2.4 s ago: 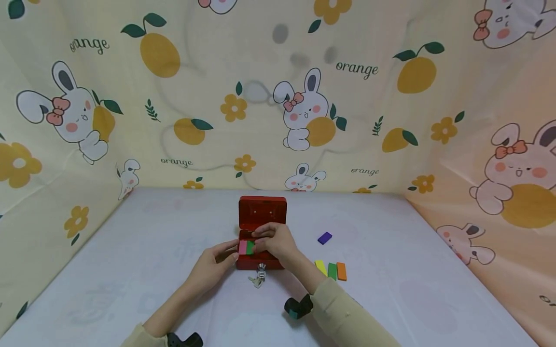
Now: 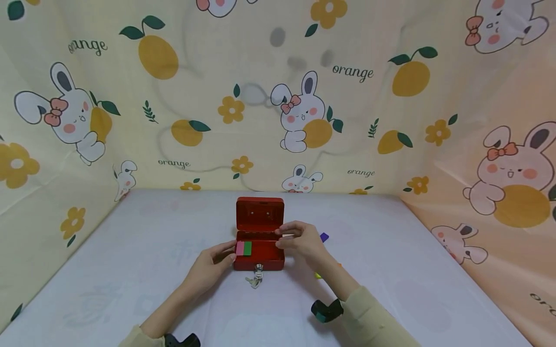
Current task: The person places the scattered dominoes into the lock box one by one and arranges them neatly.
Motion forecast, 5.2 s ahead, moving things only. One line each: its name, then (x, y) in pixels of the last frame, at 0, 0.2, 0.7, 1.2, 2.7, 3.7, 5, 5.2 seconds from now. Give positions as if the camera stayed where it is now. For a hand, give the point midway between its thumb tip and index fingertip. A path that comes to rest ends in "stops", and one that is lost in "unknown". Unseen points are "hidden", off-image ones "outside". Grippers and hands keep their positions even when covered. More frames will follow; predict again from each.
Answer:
right hand: (284, 235) (293, 233) (322, 230) (342, 245) (340, 267) (341, 264) (344, 258) (345, 258)

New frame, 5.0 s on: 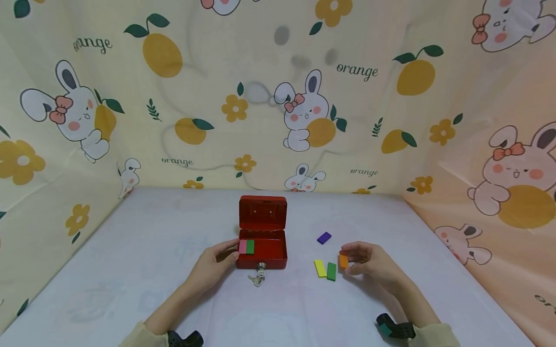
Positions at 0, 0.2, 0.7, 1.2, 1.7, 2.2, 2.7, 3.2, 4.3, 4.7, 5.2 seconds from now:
orange domino: (343, 262) (344, 261) (343, 259) (341, 258) (340, 258) (338, 257) (336, 257) (331, 255) (295, 242) (282, 241) (278, 241)
right hand: (347, 258) (348, 257) (348, 256) (345, 257) (345, 257) (343, 255) (341, 256) (335, 253) (301, 241) (288, 240) (283, 240)

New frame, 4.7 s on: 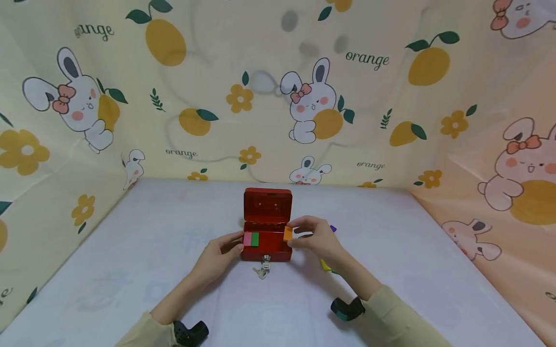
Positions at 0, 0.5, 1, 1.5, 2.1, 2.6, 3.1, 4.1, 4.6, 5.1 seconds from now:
orange domino: (288, 234) (283, 234) (277, 236) (268, 237) (265, 240) stops
right hand: (293, 233) (288, 233) (283, 234) (275, 233) (270, 237) (272, 238) (270, 237) (280, 231) (285, 230) (293, 229)

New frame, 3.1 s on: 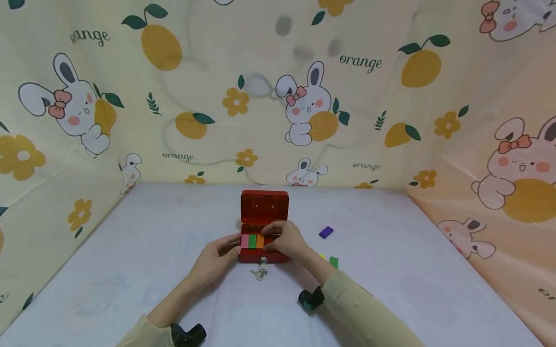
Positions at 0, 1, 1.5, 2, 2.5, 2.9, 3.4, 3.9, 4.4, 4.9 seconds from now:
right hand: (267, 239) (277, 233) (282, 231) (290, 231) (297, 231) (313, 238) (338, 250) (341, 260) stops

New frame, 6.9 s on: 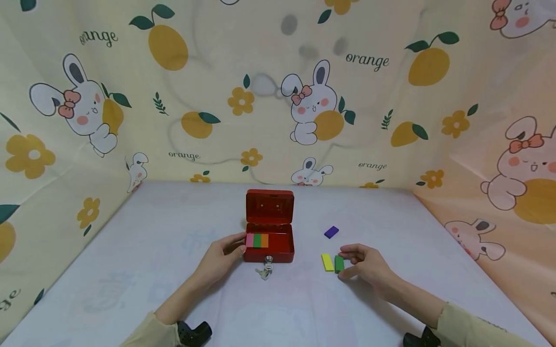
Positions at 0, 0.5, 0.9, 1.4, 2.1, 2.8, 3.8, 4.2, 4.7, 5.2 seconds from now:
green domino: (339, 264) (341, 262) (341, 261) (341, 260) (336, 256) (332, 253) (316, 247) (307, 242) (301, 236) (293, 233)
right hand: (344, 262) (346, 260) (347, 259) (346, 258) (340, 255) (337, 252) (321, 247) (312, 241) (306, 235) (299, 231)

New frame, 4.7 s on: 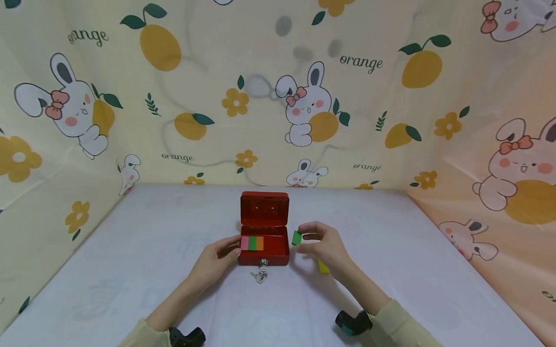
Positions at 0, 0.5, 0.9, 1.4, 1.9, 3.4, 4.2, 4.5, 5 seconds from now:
green domino: (296, 238) (289, 235) (283, 236) (278, 235) (270, 237) (267, 243) stops
right hand: (301, 237) (294, 234) (288, 235) (283, 235) (277, 236) (272, 241) (271, 241) (271, 240) (281, 236)

